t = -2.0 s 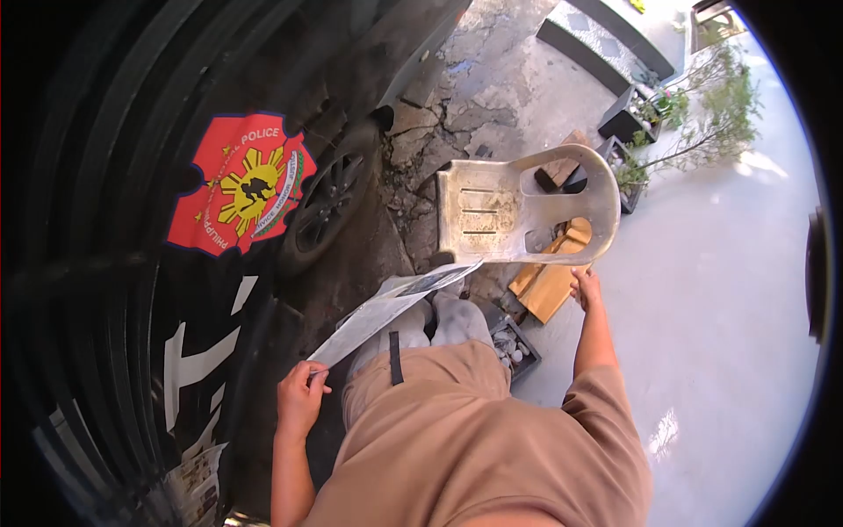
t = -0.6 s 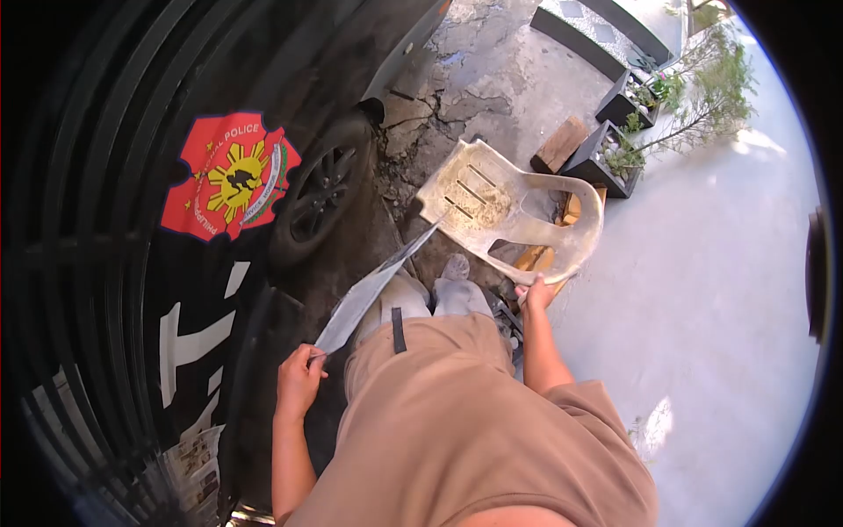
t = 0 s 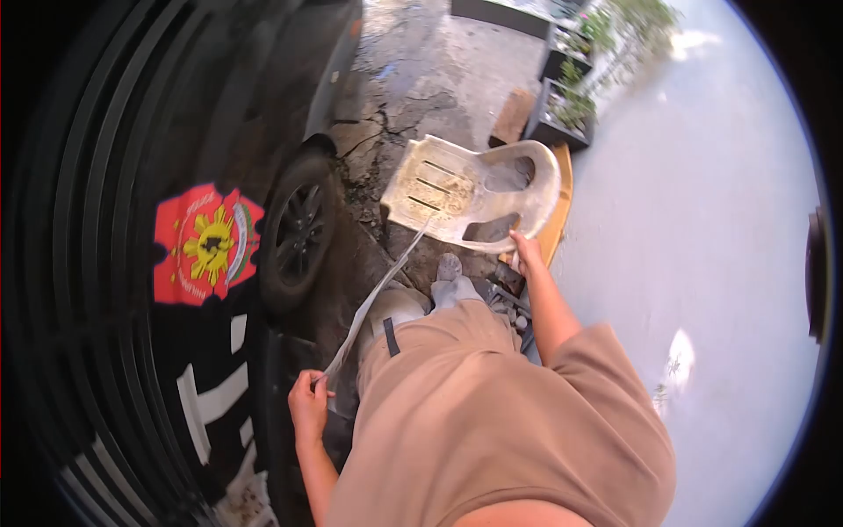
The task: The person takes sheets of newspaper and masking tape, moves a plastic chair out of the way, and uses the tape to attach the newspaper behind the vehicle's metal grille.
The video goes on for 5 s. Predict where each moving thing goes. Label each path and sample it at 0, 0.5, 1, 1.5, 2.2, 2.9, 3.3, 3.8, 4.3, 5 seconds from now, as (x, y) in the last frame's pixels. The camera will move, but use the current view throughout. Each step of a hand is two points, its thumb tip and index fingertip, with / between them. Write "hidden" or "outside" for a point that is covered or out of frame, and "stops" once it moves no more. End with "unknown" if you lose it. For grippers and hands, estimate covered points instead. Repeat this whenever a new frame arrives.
beige plastic chair: (472, 196) (475, 202) (468, 187) (468, 186) (468, 180) (455, 136) (454, 133) (448, 137) stops
newspaper sheet: (373, 298) (396, 292) (396, 283) (374, 259) (385, 226) (419, 249) (472, 207) (506, 160) (512, 165) (500, 154)
roll of masking tape: hidden (512, 270) (522, 240) (565, 234) hidden hidden hidden hidden (517, 65) (500, 59)
left hand: (323, 377)/(322, 379) (329, 368)/(328, 370) (337, 369)/(336, 371) (304, 348)/(300, 347) (349, 330)/(345, 332) (433, 309)/(429, 310) (500, 271)/(495, 276) (525, 240)/(522, 245) (533, 241)/(528, 246) (525, 218)/(521, 223)
right hand: (510, 231)/(511, 235) (508, 248)/(507, 246) (514, 221)/(513, 220) (533, 211)/(546, 216) (531, 193)/(527, 186) (508, 89)/(504, 83) (518, 104)/(510, 103) (507, 92)/(497, 94) (500, 75)/(498, 76) (483, 64)/(491, 67)

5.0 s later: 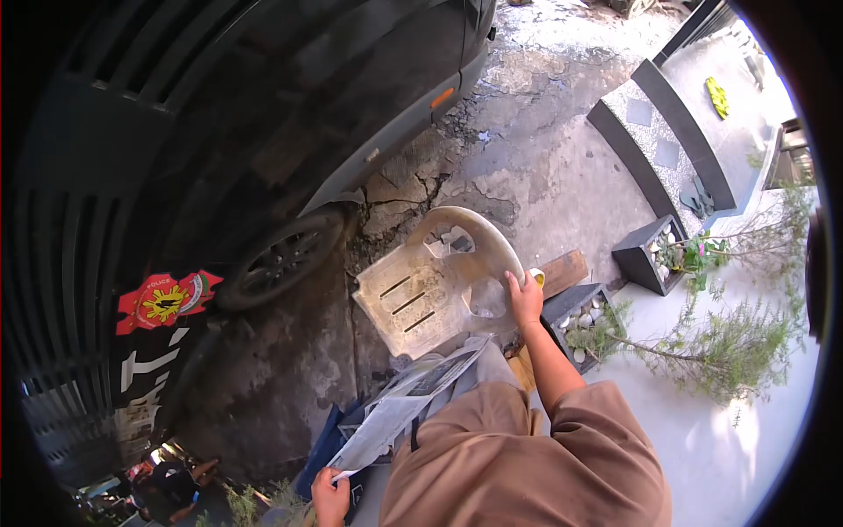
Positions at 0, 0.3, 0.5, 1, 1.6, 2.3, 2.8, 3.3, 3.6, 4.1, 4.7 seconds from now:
newspaper sheet: (406, 402) (399, 416) (398, 440) (306, 474) (534, 457) (531, 497) (574, 401) (605, 169) hidden hidden hidden
roll of masking tape: (536, 278) (549, 278) (522, 286) (360, 395) hidden hidden hidden hidden hidden hidden hidden
left hand: (343, 478)/(339, 477) (344, 477)/(338, 475) (348, 480)/(342, 472) (228, 485)/(221, 475) unknown
right hand: (508, 274)/(520, 277) (513, 278)/(532, 267) (473, 318)/(488, 282) (359, 427)/(362, 416) outside outside unknown

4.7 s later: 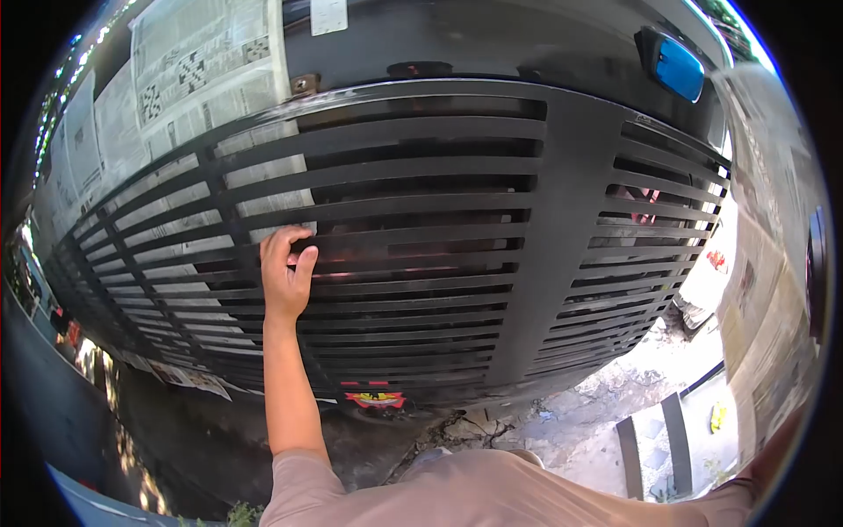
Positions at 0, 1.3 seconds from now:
newspaper sheet: (767, 263) (687, 15)
left hand: (315, 248)/(307, 236) (504, 206)/(460, 121)

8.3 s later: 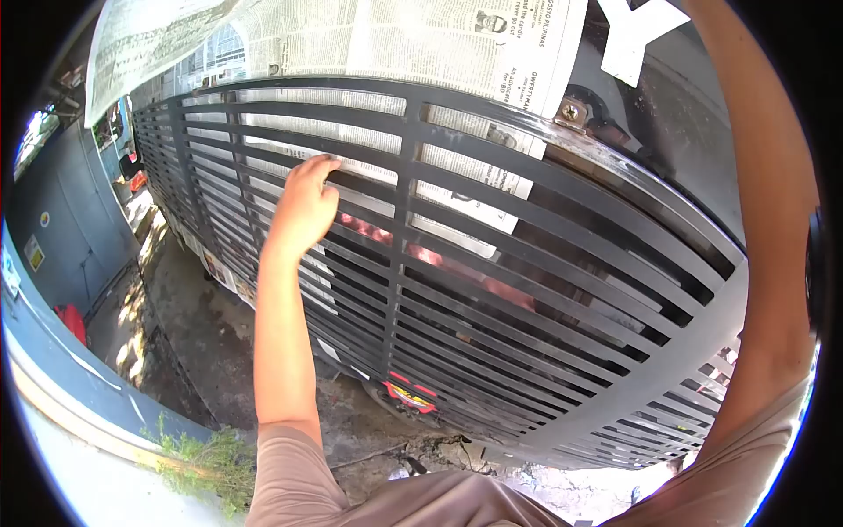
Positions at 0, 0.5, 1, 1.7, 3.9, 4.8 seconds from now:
newspaper sheet: hidden hidden (415, 38) (426, 32) (417, 40) (421, 155)

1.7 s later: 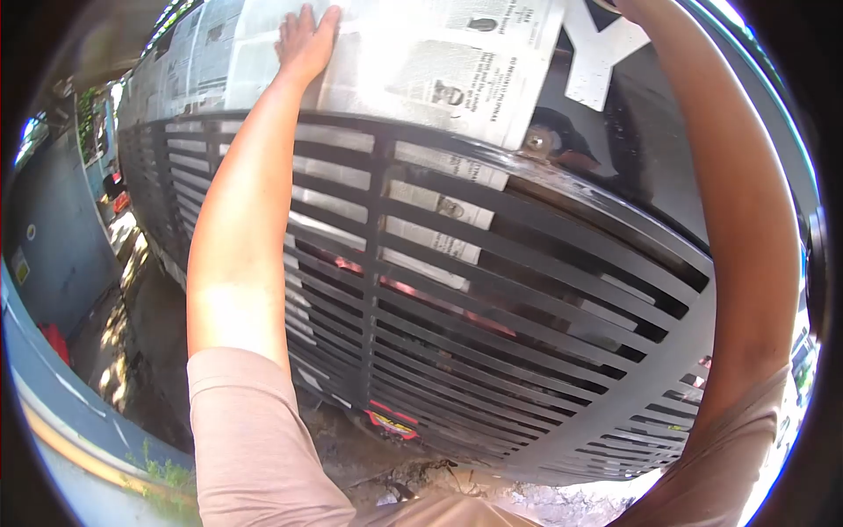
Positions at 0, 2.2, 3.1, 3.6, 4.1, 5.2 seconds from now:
newspaper sheet: (395, 66) (377, 78) (371, 197) (384, 215) (391, 214) (370, 146)
left hand: (331, 14)/(305, 7) (340, 40)/(323, 24) (309, 316)/(303, 311) (325, 340)/(309, 334) (357, 350)/(352, 340) (286, 9)/outside
right hand: outside outside (514, 12)/(516, 16) (544, 33)/(559, 25) (537, 20)/(535, 19) (538, 17)/(546, 9)

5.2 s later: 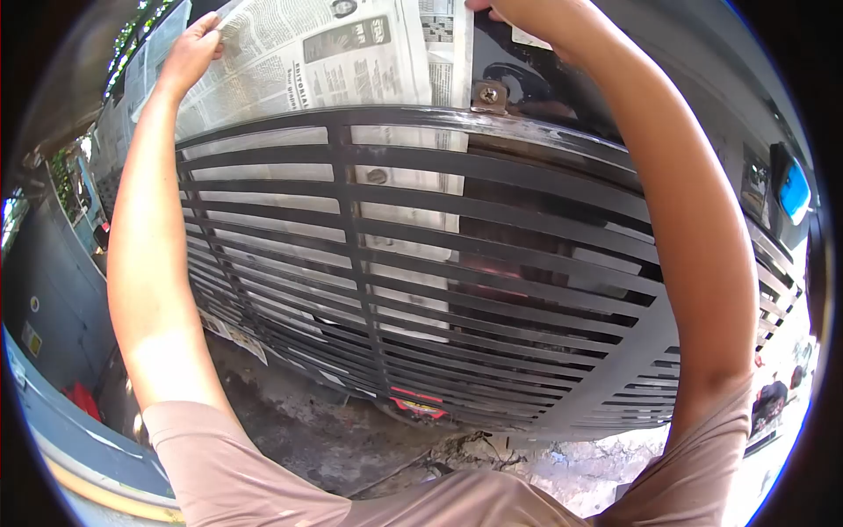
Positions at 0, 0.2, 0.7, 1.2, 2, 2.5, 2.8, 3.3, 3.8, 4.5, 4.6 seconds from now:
newspaper sheet: (329, 138) (341, 175) (363, 226) (374, 226) (372, 227) (363, 241) (338, 260) (338, 260) (350, 250) (346, 265) (346, 265)
roll of masking tape: hidden (672, 58) (545, 364) (676, 91) (430, 47) (437, 57) (427, 60) (414, 60) (415, 62) (419, 59) (421, 60)
left hand: (219, 29)/(227, 18) (249, 41)/(254, 40) (271, 98)/(268, 101) (294, 109)/(289, 114) (322, 86)/(307, 122) (306, 77)/(312, 107) (175, 180)/(180, 179) (212, 192)/(196, 185) (239, 175)/(248, 177) (293, 187)/(287, 167) (310, 170)/(306, 165)
right hand: outside (564, 30)/(546, 4) (554, 309)/(543, 290) (695, 52)/(665, 17) (397, 141)/(410, 106) (420, 111)/(402, 94) (419, 126)/(384, 92) (419, 121)/(383, 99) (422, 125)/(398, 104) stops

